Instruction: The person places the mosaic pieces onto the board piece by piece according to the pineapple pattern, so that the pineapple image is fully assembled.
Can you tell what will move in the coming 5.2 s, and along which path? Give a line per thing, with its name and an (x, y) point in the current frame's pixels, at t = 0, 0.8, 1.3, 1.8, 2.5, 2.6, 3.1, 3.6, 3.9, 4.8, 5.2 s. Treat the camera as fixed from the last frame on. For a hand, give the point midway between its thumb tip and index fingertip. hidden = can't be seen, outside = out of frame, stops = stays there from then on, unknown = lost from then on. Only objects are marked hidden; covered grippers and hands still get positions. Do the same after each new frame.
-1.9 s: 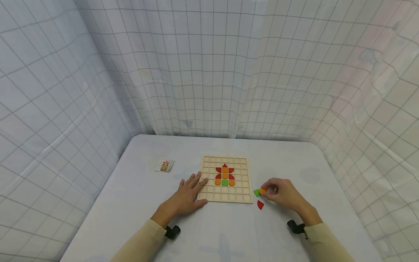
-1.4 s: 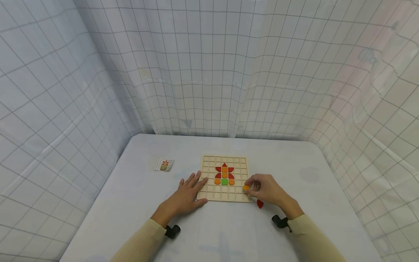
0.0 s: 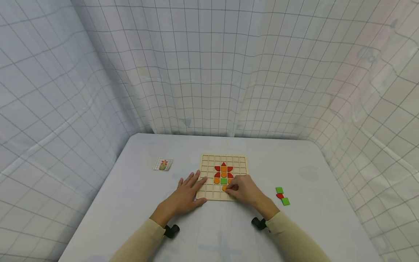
green square mosaic piece: hidden hidden hidden (257, 192) (257, 192) (257, 191) (249, 187) (236, 189) (233, 190) stops
right hand: (219, 191) (222, 189) (242, 188) (249, 192) (249, 193) (249, 192) (241, 189) (228, 191) (225, 192) (225, 190) (237, 186)

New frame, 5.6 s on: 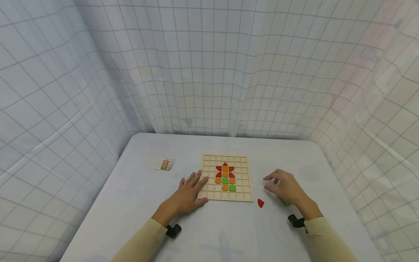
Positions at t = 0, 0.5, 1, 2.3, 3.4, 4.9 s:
green square mosaic piece: (281, 190) (281, 190) (282, 191) (268, 182) (236, 186) (218, 187)
right hand: (258, 184) (269, 191) (272, 193) (259, 184) (230, 186) (211, 190)

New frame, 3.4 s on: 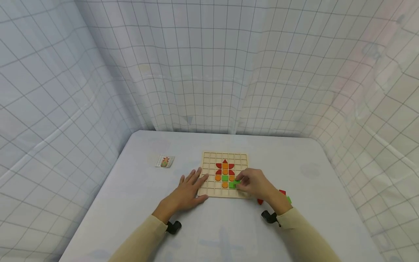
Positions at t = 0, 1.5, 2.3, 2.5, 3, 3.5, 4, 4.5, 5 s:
green square mosaic piece: (236, 183) (218, 184) stops
right hand: (230, 184) (210, 187) (220, 185) (229, 184) (249, 187) (267, 194) (278, 202) stops

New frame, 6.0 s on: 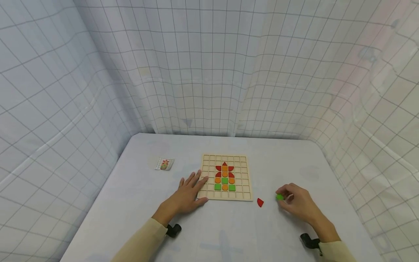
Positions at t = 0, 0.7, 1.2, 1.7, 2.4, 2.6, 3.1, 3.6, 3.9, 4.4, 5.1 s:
green square mosaic piece: (280, 197) (262, 192) (248, 192) (236, 195) (228, 195) (227, 195) stops
right hand: (271, 198) (253, 193) (240, 194) (228, 197) (221, 198) (220, 198) (217, 198) (217, 197) (223, 195) (240, 196) (253, 204)

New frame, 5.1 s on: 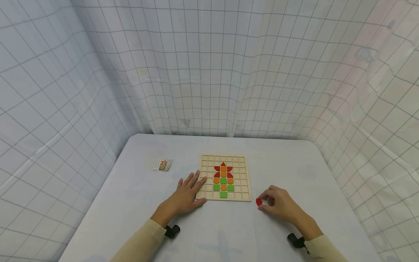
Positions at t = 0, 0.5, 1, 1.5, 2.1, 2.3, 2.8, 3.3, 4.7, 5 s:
red quarter-circle mosaic piece: (259, 202) (259, 201) (259, 201) (258, 201) (251, 198) (247, 198) (237, 196) (233, 196) stops
right hand: (252, 204) (253, 204) (253, 203) (251, 202) (244, 199) (240, 199) (230, 198) (226, 198) (227, 194) (242, 192)

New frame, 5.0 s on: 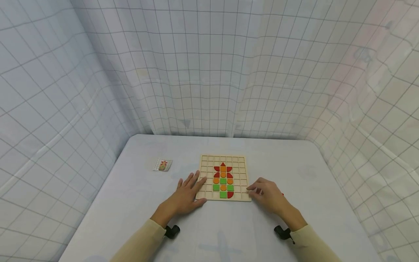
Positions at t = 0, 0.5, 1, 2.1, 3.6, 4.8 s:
red quarter-circle mosaic piece: (283, 194) (283, 194) (280, 195) (264, 194) (221, 192) (216, 194)
right hand: (242, 193) (265, 195) (271, 197) (256, 195) (211, 194) (208, 196)

